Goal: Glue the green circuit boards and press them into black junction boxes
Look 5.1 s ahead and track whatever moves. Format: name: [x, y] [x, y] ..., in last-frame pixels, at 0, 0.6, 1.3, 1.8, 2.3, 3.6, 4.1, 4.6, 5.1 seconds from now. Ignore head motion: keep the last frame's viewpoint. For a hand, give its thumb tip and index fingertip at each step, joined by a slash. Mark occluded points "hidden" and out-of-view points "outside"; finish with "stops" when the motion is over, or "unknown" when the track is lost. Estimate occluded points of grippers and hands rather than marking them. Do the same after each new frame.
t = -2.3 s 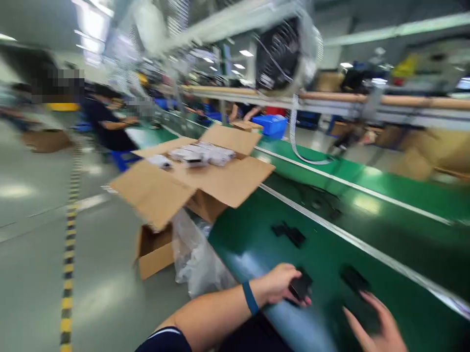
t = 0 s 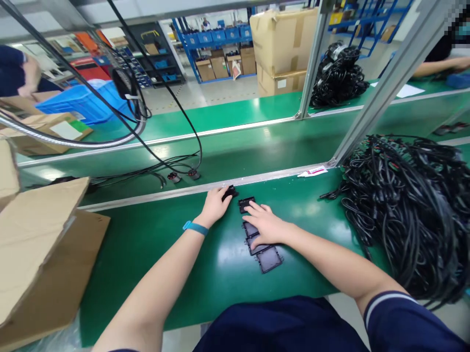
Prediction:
green circuit board with black cables: hidden hidden hidden outside [323, 110] [301, 165] [302, 165] [297, 165] [332, 151]
black junction box: [231, 192] [246, 195] stops
left hand: [228, 196]/[228, 188] [236, 206]/[233, 199] [237, 206]/[234, 199] [237, 205]/[233, 199] [281, 175]/[282, 160] [325, 181]/[309, 177] [324, 182]/[308, 177] [318, 179]/[304, 177] [379, 180]/[348, 175]
right hand: [248, 249]/[240, 218] [384, 151]/[390, 150] [426, 161]/[440, 160] outside [375, 196]/[390, 198] [338, 210]/[342, 222] [340, 229]/[351, 235] [346, 237]/[350, 239] [387, 242]/[385, 241]

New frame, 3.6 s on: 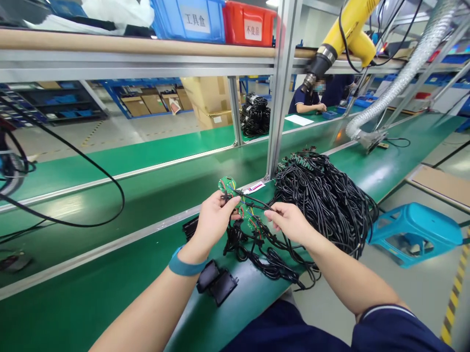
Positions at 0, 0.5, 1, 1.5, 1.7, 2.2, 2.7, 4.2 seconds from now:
green circuit board with black cables: [227, 187] [228, 187] [226, 188] [239, 173] [247, 175] [245, 167] [171, 187] [200, 248]
left hand: [244, 195]/[238, 194] [245, 196]/[238, 195] [242, 195]/[235, 196] [260, 187]/[252, 188] [270, 190]/[262, 192] [272, 271]/[290, 251] [146, 339]/[242, 284] [189, 326]/[175, 291]
right hand: [264, 215]/[271, 223] [270, 230]/[280, 232] [279, 235]/[282, 235] [293, 228]/[297, 228] [294, 236]/[295, 237] [289, 237]/[283, 245] [251, 229]/[245, 232] [279, 219]/[274, 213]

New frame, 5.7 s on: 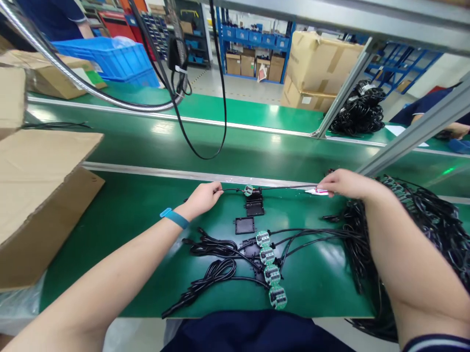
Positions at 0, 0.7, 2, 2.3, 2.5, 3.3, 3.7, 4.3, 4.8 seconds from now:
green circuit board with black cables: [263, 239] [262, 240] [257, 230] [257, 230] [257, 230] [260, 227] [265, 222] [263, 230] [261, 233]
green circuit board with black cables: [272, 275] [272, 275] [272, 275] [275, 277] [272, 278] [273, 280] [269, 276] [271, 265] [270, 268]
left hand: [223, 192]/[221, 196] [234, 260]/[229, 246] [244, 272]/[235, 257] [244, 264]/[234, 258] [241, 262]/[233, 258] [234, 254]/[230, 252] [238, 243]/[232, 245] [240, 259]/[226, 259] [221, 234]/[225, 237]
right hand: [315, 189]/[319, 194] [261, 244]/[264, 237] [266, 265]/[269, 257] [270, 283]/[273, 271] [270, 284]/[271, 276] [268, 284]/[272, 275] [266, 279]/[270, 271] [266, 260]/[270, 255] [293, 225]/[293, 227]

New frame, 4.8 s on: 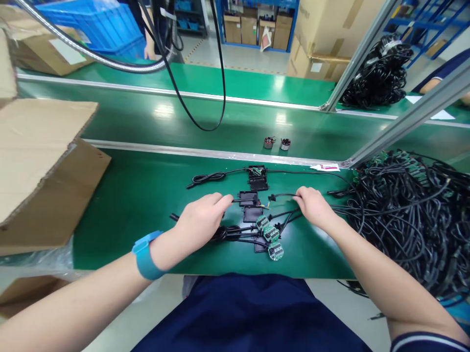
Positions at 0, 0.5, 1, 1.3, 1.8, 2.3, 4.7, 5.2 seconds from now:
green circuit board with black cables: [263, 203] [253, 191] [256, 186] stops
green circuit board with black cables: [264, 224] [264, 224] [264, 224] [264, 224] [263, 221] [269, 216] [246, 193] [246, 193]
green circuit board with black cables: [271, 234] [271, 234] [271, 234] [271, 234] [271, 234] [271, 234] [261, 214] [249, 214]
left hand: [224, 201]/[228, 205] [222, 189]/[219, 197] [226, 185]/[222, 188] [232, 187]/[226, 190] [239, 237]/[231, 243] [235, 213]/[225, 219] [215, 232]/[212, 228] [216, 223]/[218, 212]
right hand: [295, 197]/[295, 200] [350, 169]/[354, 169] [346, 159]/[361, 161] [308, 193]/[310, 192] [285, 234]/[284, 232] [293, 221]/[292, 220] [264, 219]/[262, 213] [281, 235]/[276, 229]

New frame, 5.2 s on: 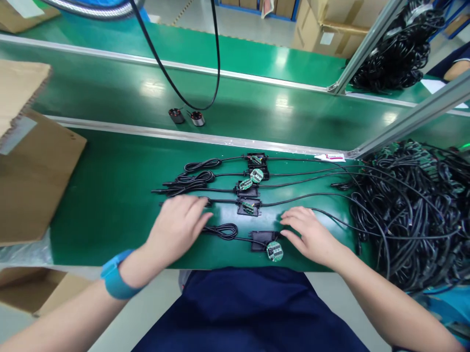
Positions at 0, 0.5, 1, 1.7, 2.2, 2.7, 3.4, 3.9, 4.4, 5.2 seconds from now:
white glue tube: [330, 157] [330, 157] [330, 157] [334, 134] [307, 148] [298, 140] [291, 131] [269, 139] [263, 141] [259, 145]
green circuit board with black cables: [275, 251] [265, 250] [257, 254] stops
left hand: [211, 217]/[213, 205] [226, 234]/[231, 237] [245, 206]/[248, 201] [258, 153]/[250, 157] [252, 157]/[250, 152] [252, 157]/[246, 157] stops
right hand: [282, 231]/[276, 224] [279, 231]/[276, 234] [314, 174]/[310, 175] [327, 134]/[335, 129] [304, 134]/[309, 140] [296, 147]/[296, 132] [294, 123]/[290, 134] [259, 146]/[260, 146] [256, 147]/[259, 152] [252, 150]/[254, 154]

